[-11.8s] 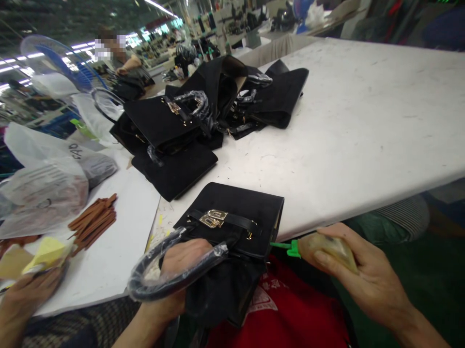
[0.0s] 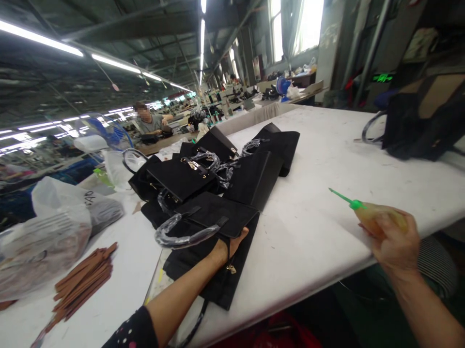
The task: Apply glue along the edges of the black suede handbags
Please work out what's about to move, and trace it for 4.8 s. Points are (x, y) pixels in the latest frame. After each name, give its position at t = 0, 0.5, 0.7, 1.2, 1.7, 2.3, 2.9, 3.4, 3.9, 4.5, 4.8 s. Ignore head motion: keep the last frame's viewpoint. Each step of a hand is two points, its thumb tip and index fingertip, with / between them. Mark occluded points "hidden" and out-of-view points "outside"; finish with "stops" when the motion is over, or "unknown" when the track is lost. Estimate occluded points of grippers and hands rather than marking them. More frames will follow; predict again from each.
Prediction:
glue squeeze bottle with green nozzle: (379, 219) (380, 220) (381, 219) (340, 243) (249, 233) (250, 233) (319, 230) (359, 255) (364, 234) (337, 221) (338, 224)
black suede handbag with gold clasp: (212, 242) (212, 242) (212, 242) (212, 242) (207, 241) (200, 239) (217, 213) (218, 236) (247, 249) (250, 251) (249, 252)
right hand: (375, 213)/(389, 212) (373, 214)/(388, 211) (374, 215)/(388, 212) (354, 229)/(332, 223) (255, 217)/(248, 218) (257, 215)/(247, 217) (330, 210)/(311, 210) (367, 236)/(348, 234) (355, 233)/(361, 219) (332, 219)/(337, 214) (332, 222)/(336, 217)

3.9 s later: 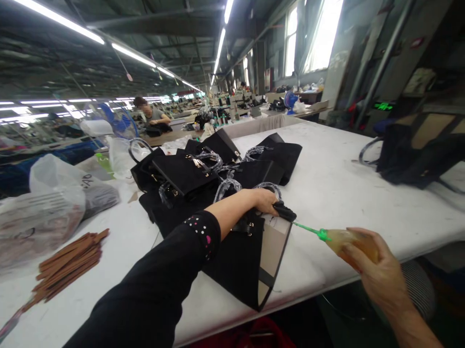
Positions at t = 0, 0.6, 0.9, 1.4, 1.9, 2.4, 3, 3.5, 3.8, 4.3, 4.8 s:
glue squeeze bottle with green nozzle: (352, 246) (329, 232) (329, 235) (330, 236) (334, 238) (333, 242) (333, 240) (329, 241) (327, 245) (331, 245) (326, 241)
right hand: (344, 244)/(351, 233) (324, 229)/(329, 226) (324, 233)/(328, 229) (326, 233)/(329, 230) (328, 234)/(334, 231) (326, 237)/(330, 233) (327, 236)/(331, 233) (325, 239)/(329, 236) (323, 244)/(326, 240) (323, 241)/(328, 236) (323, 240)/(327, 234)

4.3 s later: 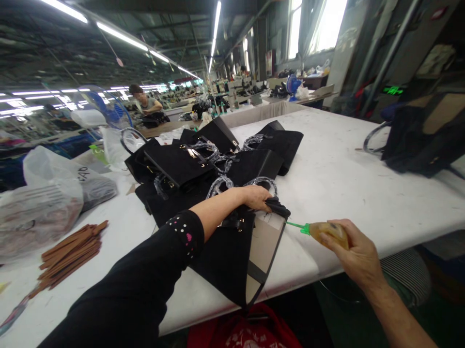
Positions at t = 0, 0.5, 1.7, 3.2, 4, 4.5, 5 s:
glue squeeze bottle with green nozzle: (328, 235) (322, 231) (321, 246) (315, 263) (318, 272) (322, 248) (315, 277)
right hand: (319, 231)/(324, 226) (320, 230)/(324, 224) (315, 243)/(317, 238) (316, 262)/(310, 252) (317, 270)/(310, 259) (320, 252)/(319, 240) (313, 277)/(308, 265)

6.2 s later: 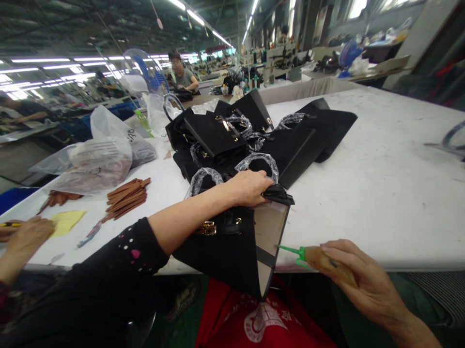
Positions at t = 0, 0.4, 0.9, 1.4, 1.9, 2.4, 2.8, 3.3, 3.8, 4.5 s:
glue squeeze bottle with green nozzle: (329, 265) (329, 256) (329, 264) (328, 261) (321, 259) (321, 264) (319, 277) (319, 276) (331, 247) (331, 241)
black suede handbag with gold clasp: (234, 239) (234, 238) (234, 239) (234, 239) (236, 240) (235, 240) (234, 240) (233, 240) (250, 217) (242, 226)
left hand: (271, 199)/(266, 191) (269, 199)/(265, 190) (269, 200)/(265, 189) (269, 200)/(265, 189) (268, 199)/(266, 189) (269, 198)/(266, 189) (268, 198)/(265, 190) (267, 198)/(265, 190) (274, 199)/(273, 189) (263, 206)/(263, 199)
right hand: (328, 262)/(320, 252) (327, 258)/(322, 247) (326, 264)/(320, 253) (324, 264)/(324, 243) (321, 266)/(312, 251) (322, 271)/(313, 256) (317, 277)/(309, 263) (314, 275)/(308, 264) (332, 249)/(323, 235) (328, 241)/(327, 234)

